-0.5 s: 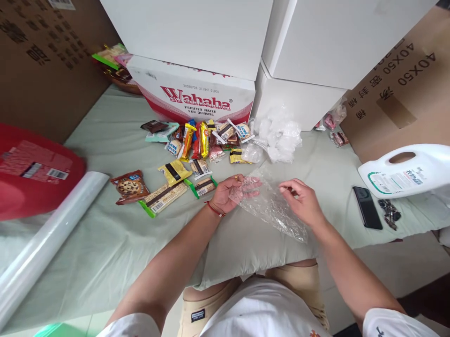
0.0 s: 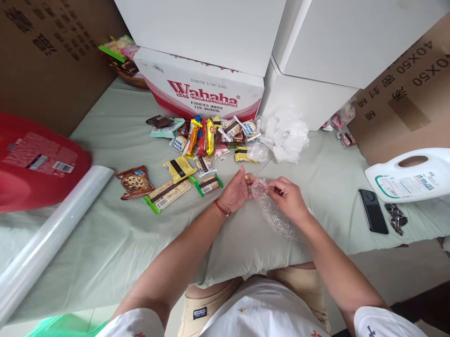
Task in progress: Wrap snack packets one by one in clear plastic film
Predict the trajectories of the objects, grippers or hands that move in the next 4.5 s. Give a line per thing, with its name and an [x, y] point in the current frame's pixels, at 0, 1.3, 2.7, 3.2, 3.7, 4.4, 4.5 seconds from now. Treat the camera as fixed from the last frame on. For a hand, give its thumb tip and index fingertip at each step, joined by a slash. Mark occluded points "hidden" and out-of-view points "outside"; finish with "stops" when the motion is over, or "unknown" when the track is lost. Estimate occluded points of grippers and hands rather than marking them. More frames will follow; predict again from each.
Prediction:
clear plastic film sheet: [273, 208] [279, 188] [263, 204] [279, 198] [282, 206] [277, 216] [271, 219]
left hand: [245, 166]/[254, 183] [259, 179]/[252, 184] [270, 205]/[268, 192] [252, 169]/[249, 182] [250, 171]/[247, 180] [263, 189]/[264, 180] [262, 189]/[262, 178]
right hand: [266, 190]/[264, 189] [286, 213]/[277, 211] [278, 191]/[278, 196] [306, 190]/[307, 195] [306, 203]/[302, 199] [289, 246]/[286, 225] [297, 244]/[300, 223]

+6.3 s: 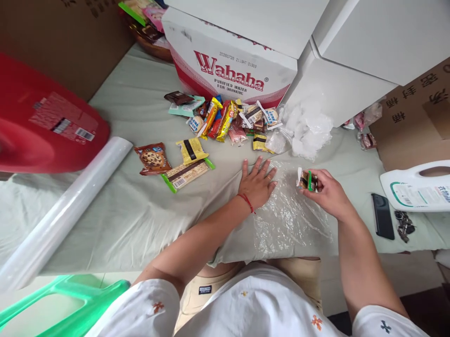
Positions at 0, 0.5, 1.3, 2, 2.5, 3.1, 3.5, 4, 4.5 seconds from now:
clear plastic film sheet: [290, 213] [290, 213] [290, 213] [290, 213] [290, 213] [290, 213] [296, 204] [301, 211] [296, 214]
small green-edged snack packet: [311, 183] [291, 195] [285, 189] [285, 189] [285, 189] [285, 189] [285, 189] hidden hidden
small white and brown snack packet: [301, 179] [279, 194] [278, 193] hidden hidden hidden hidden hidden hidden
white and blue snack packet: [195, 124] [195, 124] [195, 124] [200, 127] [293, 191] [290, 194] stops
left hand: [276, 183]/[277, 170] [273, 181]/[274, 168] [273, 181]/[274, 170] [272, 181]/[274, 167] [273, 179]/[273, 167] [264, 171]/[257, 148] [265, 176]/[265, 169] [271, 191]/[272, 197] [271, 201]/[271, 201]
right hand: [301, 188]/[302, 173] [289, 203]/[282, 184] [257, 153]/[253, 153] [194, 131]/[202, 122] [299, 199]/[292, 180] [294, 169]/[287, 157] [290, 172]/[287, 170] [312, 192]/[312, 198] [314, 201]/[307, 204]

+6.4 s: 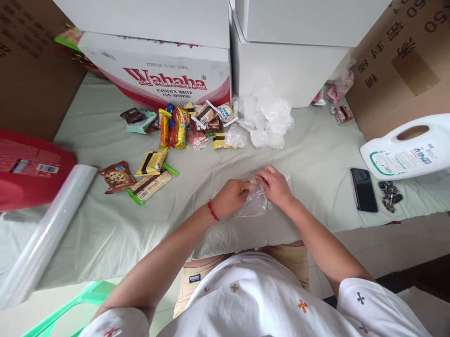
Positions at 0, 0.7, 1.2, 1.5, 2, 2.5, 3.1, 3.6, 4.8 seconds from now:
clear plastic film sheet: [255, 198] [244, 193] [243, 189] [259, 193] [263, 195] [264, 197] [247, 194] [244, 198] [245, 202]
white and blue snack packet: [255, 188] [253, 191] [253, 188] [261, 195] [261, 195] [261, 195] [245, 199] [243, 200] [244, 204]
left hand: [249, 192]/[255, 200] [222, 190]/[221, 205] [251, 205]/[262, 199] [251, 193]/[258, 181] [252, 194]/[258, 183] [255, 197]/[261, 186] [238, 194]/[244, 188] [234, 196]/[235, 184] [231, 212]/[228, 226]
right hand: [257, 176]/[253, 179] [257, 178]/[254, 182] [256, 179]/[253, 183] [265, 178]/[264, 178] [272, 197]/[275, 198] [282, 197]/[288, 201] [251, 193]/[246, 188] [255, 199]/[250, 190] [253, 200]/[247, 192]

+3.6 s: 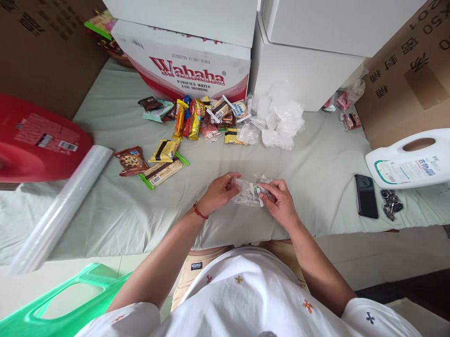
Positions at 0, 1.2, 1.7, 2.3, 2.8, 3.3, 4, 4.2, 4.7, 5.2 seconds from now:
clear plastic film sheet: [250, 193] [250, 198] [251, 197] [261, 188] [261, 184] [261, 190] [254, 188] [251, 188] [277, 200] [366, 103]
white and blue snack packet: [251, 194] [251, 197] [250, 197] [261, 192] [261, 191] [260, 191] [253, 191] [250, 192] [278, 203] hidden
left hand: [242, 189]/[243, 179] [237, 205]/[233, 218] [240, 202]/[240, 206] [258, 186]/[262, 182] [264, 191]/[257, 173] [256, 207]/[263, 190] [254, 181]/[251, 179] [251, 178]/[245, 178] [258, 192]/[258, 192] [233, 187]/[235, 188]
right hand: [262, 194]/[258, 185] [259, 195]/[254, 188] [260, 197]/[251, 190] [267, 205]/[260, 188] [268, 192]/[260, 180] [266, 192]/[257, 181] [257, 191]/[251, 182] [254, 191]/[250, 180] [279, 199]/[277, 192] [388, 110]/[370, 117]

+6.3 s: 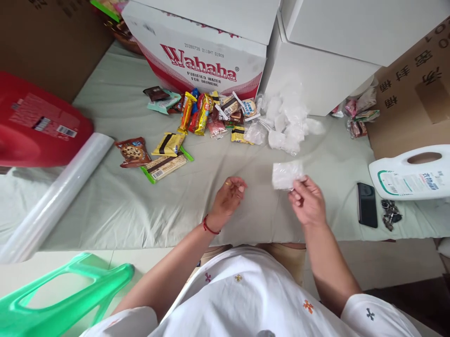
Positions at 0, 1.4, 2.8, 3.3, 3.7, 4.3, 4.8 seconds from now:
clear plastic film sheet: [288, 175] [254, 198] [251, 198] [255, 197] [256, 196] [248, 182] [243, 184]
left hand: [243, 185]/[244, 185] [252, 203]/[246, 203] [237, 188]/[232, 199] [248, 200]/[236, 189] [245, 204]/[234, 190] [213, 195]/[202, 184] [210, 194]/[204, 180]
right hand: [293, 184]/[299, 184] [262, 202]/[263, 200] [266, 202]/[270, 202] [270, 205]/[269, 199] [279, 197]/[282, 190] [288, 192]/[289, 189] [281, 179]/[280, 179]

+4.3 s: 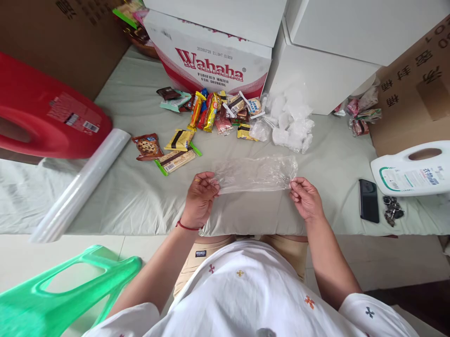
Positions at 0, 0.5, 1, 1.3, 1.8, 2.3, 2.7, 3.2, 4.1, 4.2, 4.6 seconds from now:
clear plastic film sheet: [255, 174] [249, 178] [258, 170] [247, 168] [251, 176] [254, 183] [255, 181] [251, 190] [252, 190] [249, 191] [242, 190]
left hand: [222, 185]/[212, 176] [218, 185]/[212, 173] [232, 166]/[227, 167] [264, 193]/[258, 193] [251, 189]/[250, 191] [224, 193]/[211, 181] [240, 172]/[240, 177] [227, 175]/[230, 187] [231, 190]/[237, 185] [236, 182]/[239, 173] [229, 177]/[227, 161]
right hand: [292, 184]/[293, 183] [285, 173]/[284, 174] [282, 195]/[279, 195] [258, 207]/[251, 206] [273, 189]/[270, 189] [284, 200]/[282, 202] [289, 206]/[287, 196] [274, 170]/[273, 176] [262, 165]/[260, 166] [266, 160]/[263, 161] [260, 194]/[261, 175]

